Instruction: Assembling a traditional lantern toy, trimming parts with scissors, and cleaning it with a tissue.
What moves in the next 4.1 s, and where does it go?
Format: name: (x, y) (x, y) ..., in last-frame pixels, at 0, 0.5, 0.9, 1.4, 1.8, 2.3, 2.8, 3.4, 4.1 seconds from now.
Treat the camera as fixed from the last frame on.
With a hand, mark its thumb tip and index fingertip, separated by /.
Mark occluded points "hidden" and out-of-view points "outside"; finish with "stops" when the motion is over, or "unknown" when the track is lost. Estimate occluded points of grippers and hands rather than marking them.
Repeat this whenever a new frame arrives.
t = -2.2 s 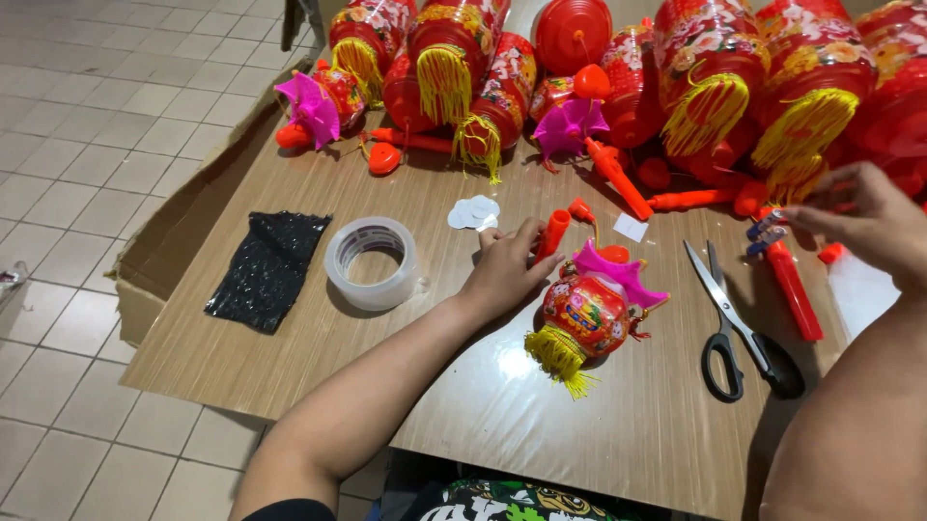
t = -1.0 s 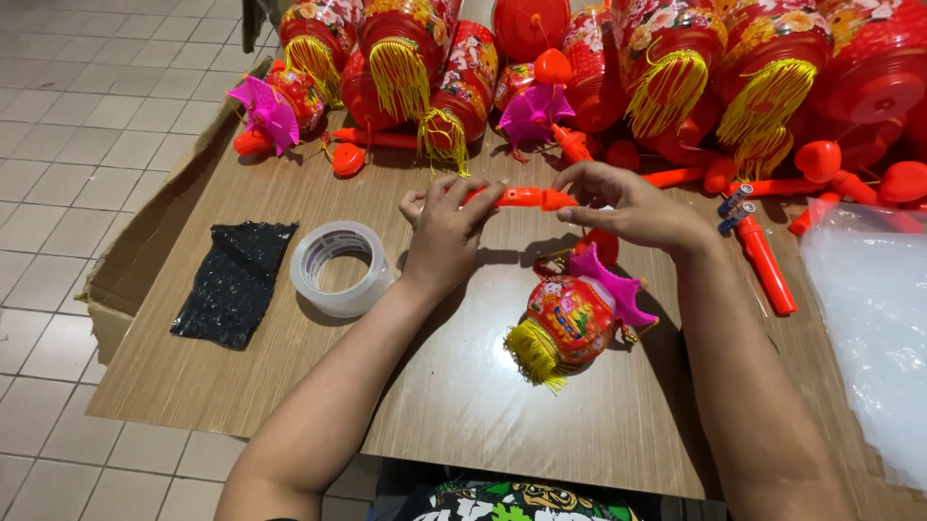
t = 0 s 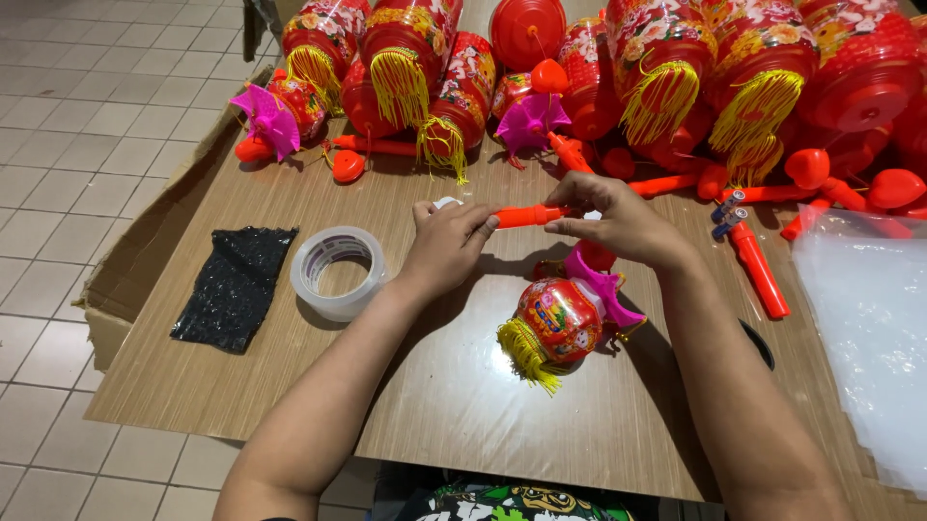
red plastic tube handle: (519, 217) (518, 212) (525, 213) (528, 218) (532, 222) (530, 224) (531, 223) (532, 225) (538, 231)
left hand: (500, 217)/(505, 218) (505, 225)/(505, 207) (511, 225)/(510, 209) (516, 230)/(513, 214) (519, 234)/(517, 217) stops
right hand: (547, 230)/(546, 209) (547, 209)/(549, 223) (554, 233)/(550, 206) (556, 230)/(546, 200) (557, 221)/(543, 223) (554, 232)/(547, 219) (550, 237)/(548, 214) (547, 244)/(549, 221) (552, 246)/(535, 240)

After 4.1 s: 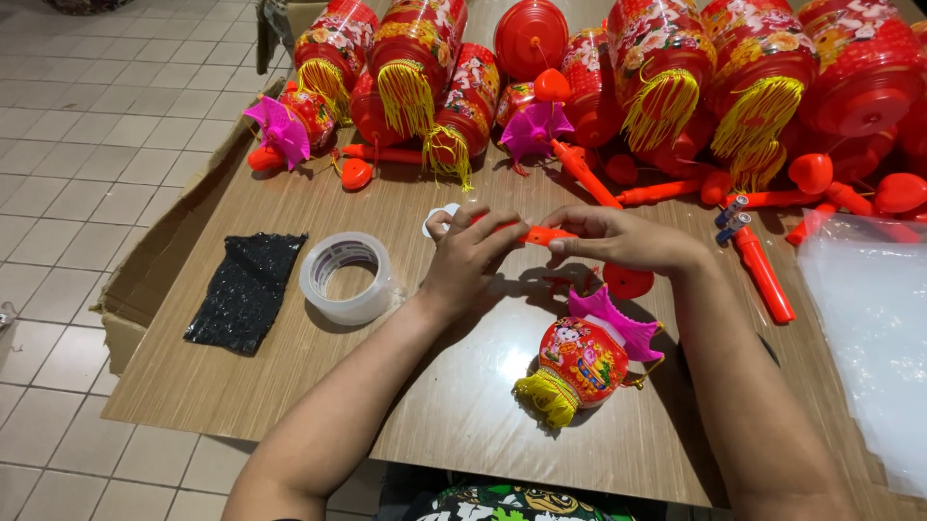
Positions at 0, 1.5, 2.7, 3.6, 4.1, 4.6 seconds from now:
small red lantern with pink top and yellow tassel: (582, 359) (529, 266) (556, 282) (572, 276) (585, 276) (582, 273)
red plastic tube handle: (539, 236) (789, 169) (629, 284) stops
left hand: (522, 243)/(524, 230) (512, 253)/(512, 203) (545, 255)/(541, 234) (535, 320)/(539, 277) (533, 331)/(541, 282) (533, 332)/(542, 312)
right hand: (552, 250)/(536, 245) (713, 189)/(706, 180) (569, 293)/(602, 244) (585, 268)/(605, 244) (581, 277)/(616, 241) (597, 271)/(622, 243)

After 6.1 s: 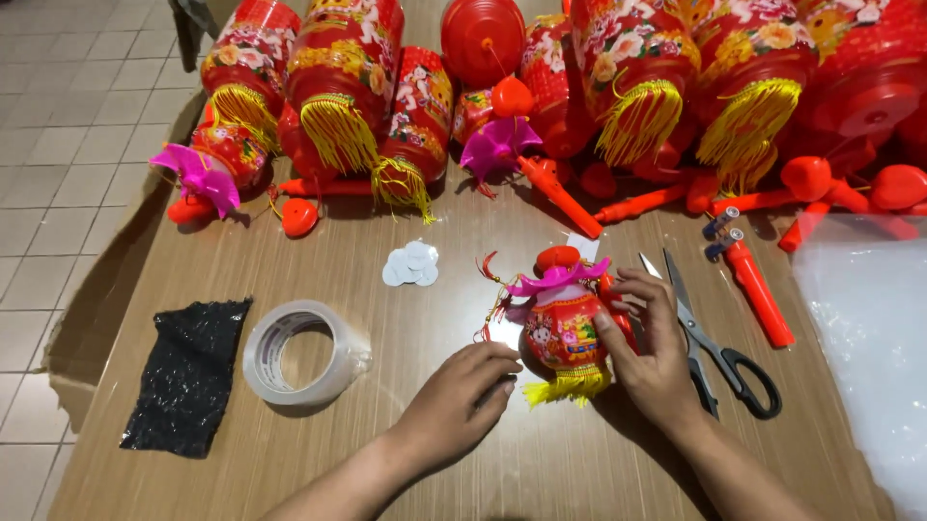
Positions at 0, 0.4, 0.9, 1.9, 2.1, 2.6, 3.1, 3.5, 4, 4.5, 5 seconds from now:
left hand: (510, 387)/(521, 373) (514, 396)/(521, 373) (527, 418)/(530, 380) (512, 435)/(529, 384) (524, 435)/(531, 383) (534, 433)/(535, 383) (537, 422)/(531, 373) (473, 345)/(451, 300) (365, 374)/(332, 322) outside outside
right hand: (604, 321)/(613, 290) (601, 329)/(611, 293) (603, 327)/(606, 306) (625, 322)/(623, 302) (629, 316)/(628, 296) (629, 307)/(627, 291) (629, 291)/(627, 280) (610, 291)/(612, 269) (462, 268)/(476, 240) (19, 350)/(86, 290) (12, 308)/(107, 273)

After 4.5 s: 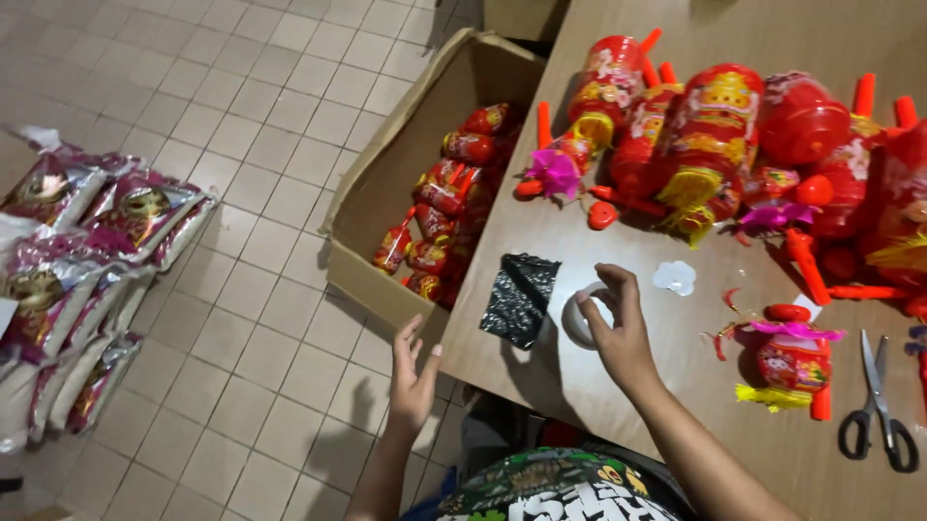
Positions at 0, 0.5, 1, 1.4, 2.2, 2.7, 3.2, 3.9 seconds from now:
left hand: (435, 348)/(420, 318) (404, 271)/(412, 256) (442, 176)/(449, 178) (369, 146)/(390, 165) (226, 64)/(264, 101) (264, 5)/(288, 45) outside outside
right hand: (583, 297)/(598, 271) (556, 267)/(574, 253) (484, 179)/(496, 172) (443, 173)/(456, 181) (341, 140)/(360, 164) (355, 103)/(370, 127) (359, 48)/(375, 84) outside

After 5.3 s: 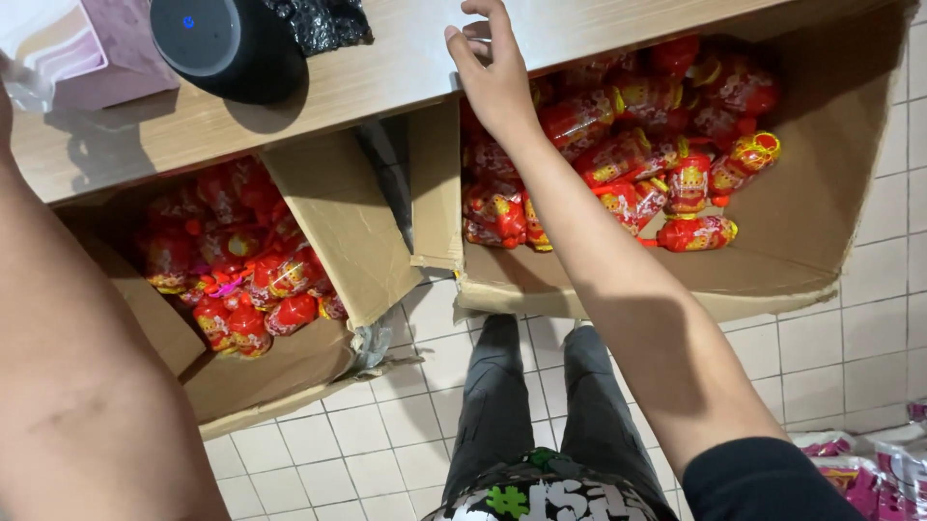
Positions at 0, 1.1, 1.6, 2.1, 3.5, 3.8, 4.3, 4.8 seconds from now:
white tissue: (32, 51) hidden outside (753, 388) outside outside outside outside
right hand: (452, 35)/(459, 14) (461, 33)/(469, 20) (513, 14)/(459, 16) (776, 353)/(739, 322) outside outside outside outside

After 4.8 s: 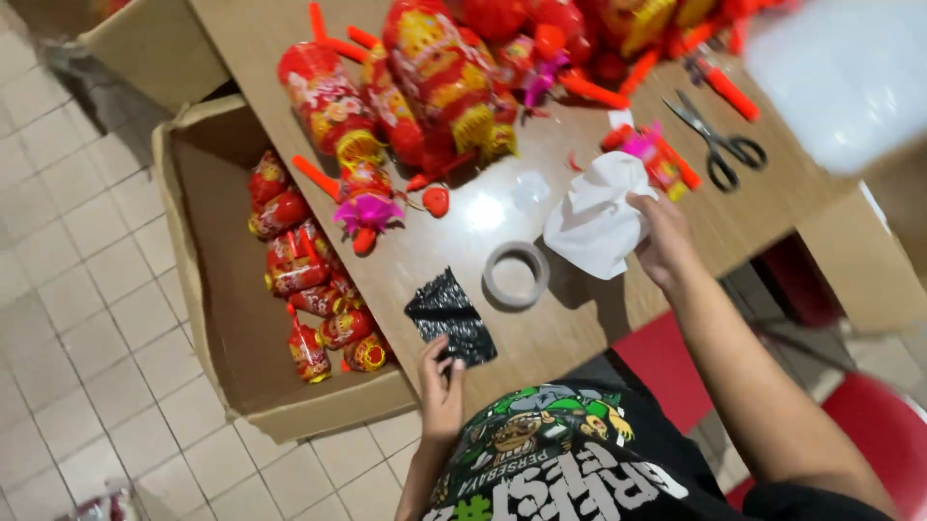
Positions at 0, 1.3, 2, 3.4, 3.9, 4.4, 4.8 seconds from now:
small red lantern with pink top and yellow tassel: (655, 162) (655, 162) (660, 167) (625, 183) (635, 176) (629, 172) (639, 161)
white tissue: (598, 214) (647, 103) (636, 102) (595, 159) (641, 156) (568, 228) (604, 177)
left hand: (459, 356)/(447, 333) (649, 89)/(615, 88) (666, 89)/(666, 73) (599, 184)/(581, 176) (657, 180)/(632, 154) (561, 217)/(544, 220) (614, 194)/(610, 187)
right hand: (630, 197)/(632, 185) (664, 72)/(646, 64) (694, 179)/(669, 139) (652, 199)/(637, 160) (653, 203)/(645, 153) (645, 207)/(648, 150) (646, 193)/(666, 148)

